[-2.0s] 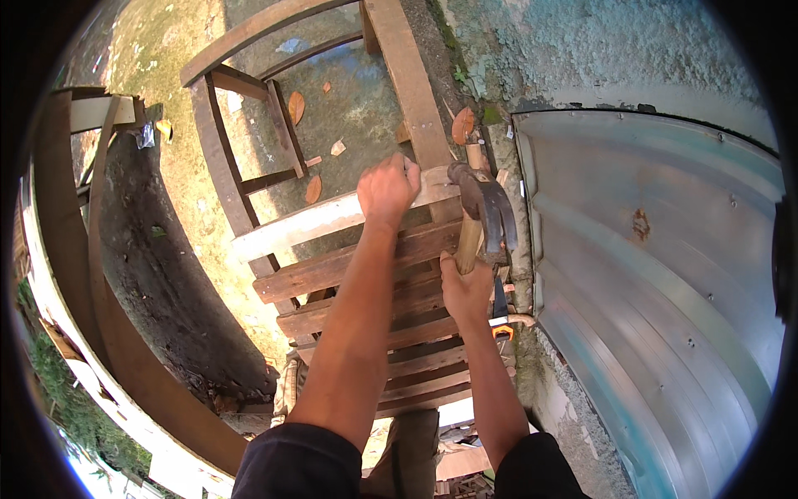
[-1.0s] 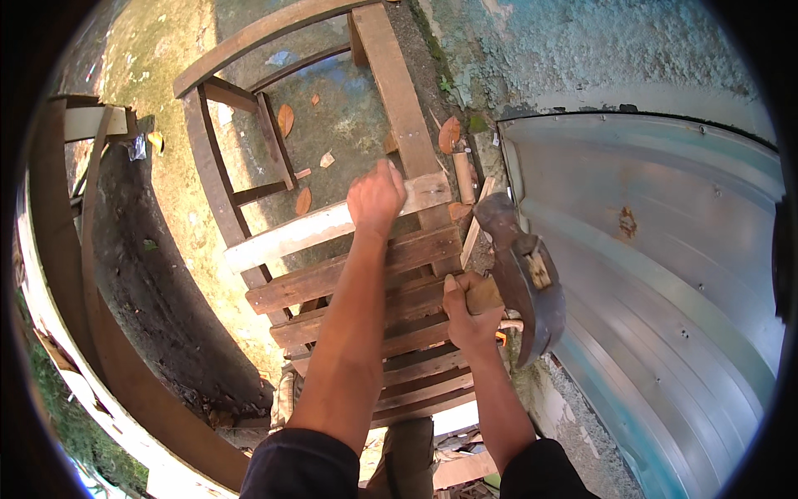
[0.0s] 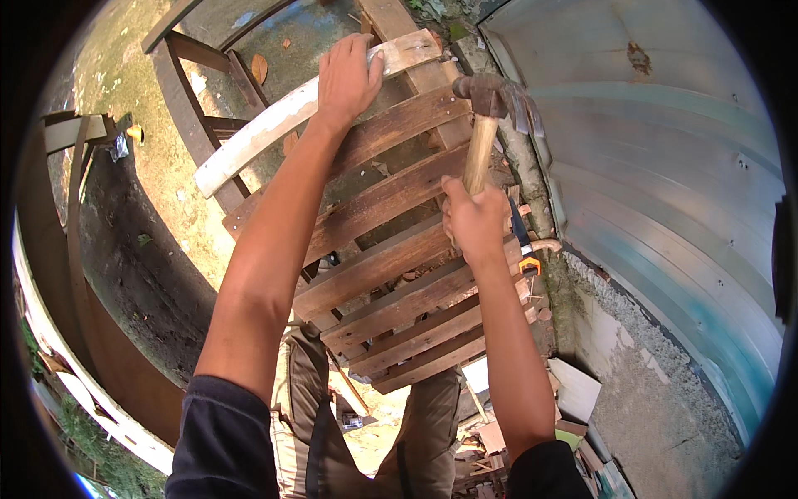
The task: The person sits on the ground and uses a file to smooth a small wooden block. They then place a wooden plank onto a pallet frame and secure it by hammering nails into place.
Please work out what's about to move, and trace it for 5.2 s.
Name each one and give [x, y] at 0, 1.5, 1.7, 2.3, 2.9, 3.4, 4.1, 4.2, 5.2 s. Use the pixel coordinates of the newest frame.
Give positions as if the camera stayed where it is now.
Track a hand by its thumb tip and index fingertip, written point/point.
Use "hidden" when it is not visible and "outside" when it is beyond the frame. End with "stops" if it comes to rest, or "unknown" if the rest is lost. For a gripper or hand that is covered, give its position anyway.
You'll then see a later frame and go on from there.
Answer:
claw hammer with wooden handle: [484, 135] [470, 341] [458, 390] [368, 414] [390, 442] [402, 405] [399, 404] [400, 405] [463, 305]
small metal nail: hidden hidden hidden hidden hidden hidden [386, 356] [386, 359] [354, 352]
left hand: [380, 57]/[369, 43] [385, 370]/[381, 360] [394, 390]/[393, 385] [391, 351]/[389, 350] [387, 353]/[387, 352] [387, 345]/[383, 344] [387, 356]/[385, 357] [387, 360]/[385, 359] [350, 358]/[346, 348]
right hand: [447, 185]/[454, 200] [467, 359]/[480, 355] [456, 405]/[469, 397] [390, 416]/[397, 406] [403, 434]/[411, 429] [412, 405]/[417, 403] [408, 405]/[414, 400] [408, 405]/[414, 401] [441, 318]/[443, 314]

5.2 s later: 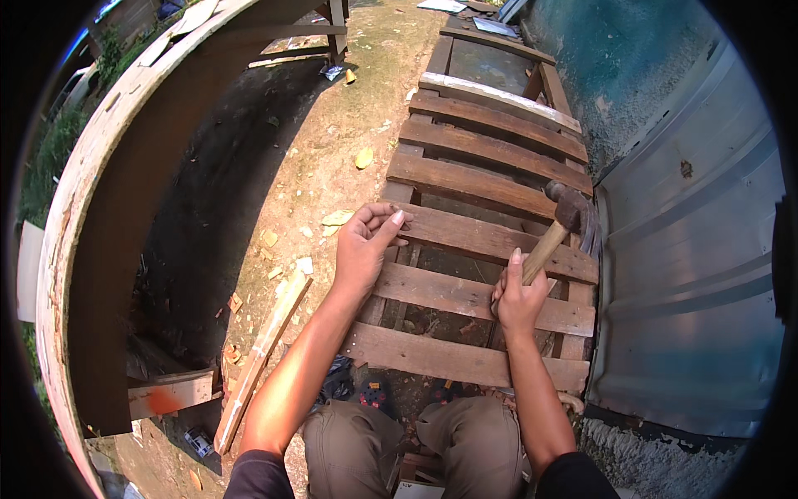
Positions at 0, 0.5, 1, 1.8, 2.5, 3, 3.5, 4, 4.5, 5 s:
claw hammer with wooden handle: [552, 237] [554, 377] [547, 299] [452, 171] [443, 161] [431, 151] [454, 174] [451, 171] [444, 179] [447, 178]
white-painted wooden plank: [504, 97] [504, 97] [504, 97] [497, 99] [497, 105] stops
small metal nail: [404, 221] [429, 329] [428, 215] [425, 92] [429, 93] [426, 92] [425, 94] [422, 93] [427, 89] [429, 91]
left hand: [398, 216]/[398, 213] [425, 321]/[424, 324] [432, 214]/[425, 217] [426, 91]/[424, 94] stops
right hand: [519, 254]/[515, 267] [542, 387]/[541, 405] [541, 310]/[549, 326] [426, 164]/[427, 192] [413, 157]/[405, 179] [403, 143]/[391, 169] [423, 168]/[411, 196] [421, 165]/[409, 192] [416, 172]/[403, 200] [419, 170]/[407, 199]

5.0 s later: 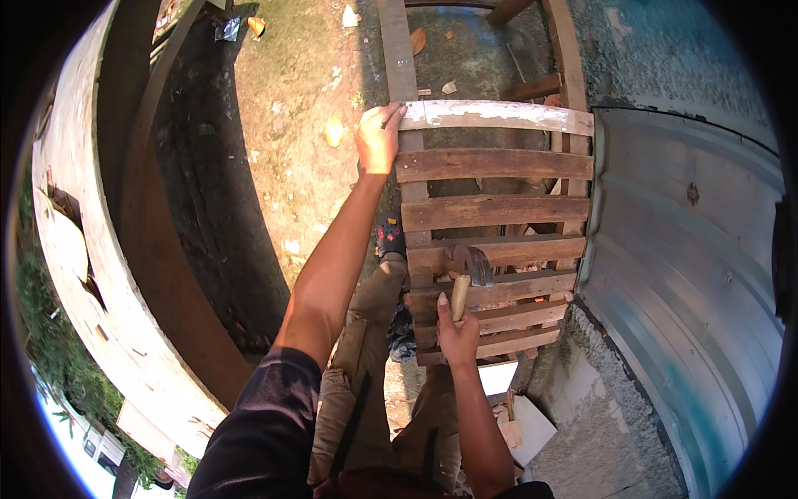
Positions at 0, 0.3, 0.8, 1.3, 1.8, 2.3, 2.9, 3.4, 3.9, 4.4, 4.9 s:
claw hammer with wooden handle: [463, 284] [468, 274] [453, 138] [430, 135] [443, 134] [423, 132] [424, 135] [428, 137] [428, 145] [457, 162] [435, 149]
left hand: [403, 111]/[399, 106] [405, 112]/[401, 108] [408, 115]/[406, 109] [408, 118]/[407, 110] [400, 118]/[398, 112] [402, 119]/[401, 113] [402, 119]/[402, 110] [402, 121]/[401, 110] [402, 121]/[402, 110] [381, 106]/[381, 97] [392, 106]/[394, 100]
right hand: [443, 298]/[440, 317] [449, 287]/[444, 308] [434, 162]/[446, 175] [419, 157]/[435, 166] [425, 156]/[436, 173] [413, 154]/[430, 168] [414, 157]/[430, 165] [417, 158]/[433, 165] [420, 164]/[432, 170] [430, 182]/[435, 199] [415, 168]/[425, 175]

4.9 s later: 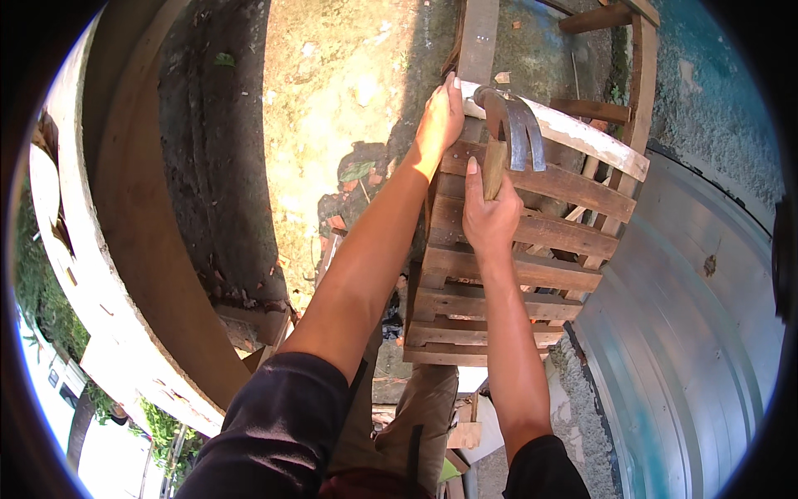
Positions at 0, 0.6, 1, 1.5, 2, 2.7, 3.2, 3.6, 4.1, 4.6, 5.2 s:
claw hammer with wooden handle: [500, 147] [517, 163] [519, 181] [499, 158] [531, 174] [529, 183] [520, 200] [488, 185] [491, 194] [489, 173] [510, 204]
left hand: [455, 81]/[454, 75] [455, 85]/[453, 78] [455, 87]/[457, 78] [457, 87]/[458, 79] [455, 89]/[455, 83] [455, 86]/[454, 76] [456, 97]/[462, 89] [459, 87]/[463, 80] stops
right hand: [473, 162]/[478, 171] [483, 171]/[491, 175] [479, 183]/[483, 174] [483, 180]/[482, 176] [490, 181]/[486, 186] [486, 188]/[482, 202] [486, 220]/[479, 221] [472, 217]/[465, 225] [471, 220]/[459, 231] [474, 206]/[467, 212] [483, 204]/[475, 199]

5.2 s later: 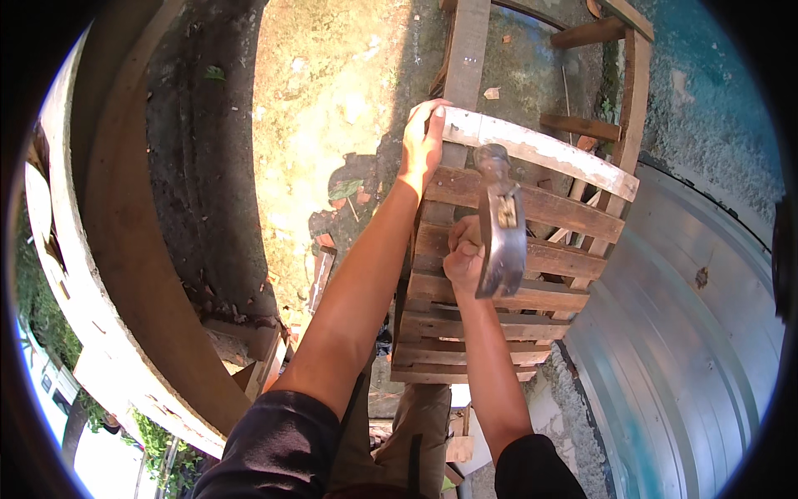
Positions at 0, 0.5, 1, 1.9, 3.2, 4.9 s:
claw hammer with wooden handle: [493, 231] [500, 173] [510, 237] [493, 213] [547, 295] [482, 183]
left hand: [439, 109]/[444, 106] [436, 109]/[444, 105] [439, 109]/[445, 105] [415, 147]/[427, 151] [418, 166]/[428, 184] [424, 176]/[434, 191]
right hand: [464, 233]/[459, 224] [481, 211]/[467, 218] [470, 228]/[457, 228] [473, 242]/[467, 257] [497, 271]/[482, 247] [471, 211]/[475, 229]

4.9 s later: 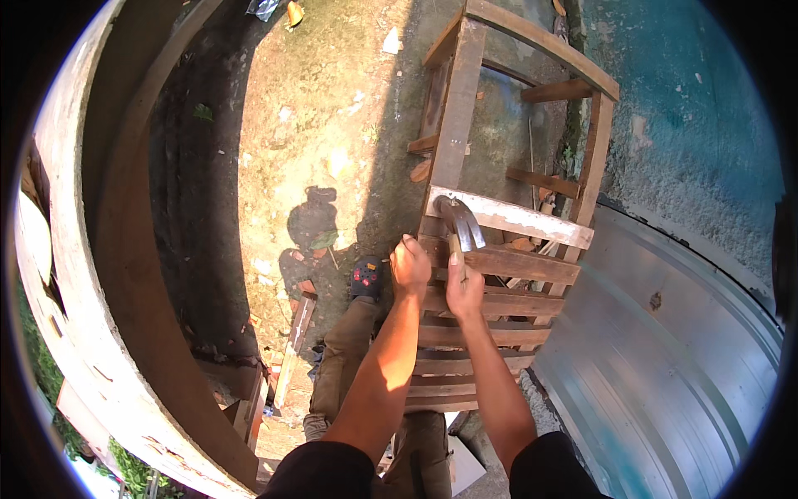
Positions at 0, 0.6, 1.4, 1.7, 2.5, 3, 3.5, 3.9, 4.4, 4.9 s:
claw hammer with wooden handle: [458, 240] [486, 340] [501, 335] [505, 263] [543, 277] [503, 279] [457, 219] [462, 220] [494, 351] [479, 392]
left hand: [406, 232]/[413, 242] [407, 228]/[416, 239] [408, 229]/[417, 239] [410, 227]/[419, 238] [405, 226]/[414, 239] [406, 223]/[414, 238] [401, 223]/[408, 237] [394, 217]/[396, 229] [406, 222]/[391, 202] [453, 378]/[469, 362]
right hand: [448, 265]/[451, 278] [437, 301]/[439, 304] [446, 287]/[453, 302] [448, 281]/[455, 295] [471, 281]/[478, 299] [451, 261]/[455, 272] [446, 254]/[451, 267] [452, 251]/[454, 261] [483, 361]/[481, 367] [469, 401]/[463, 403]

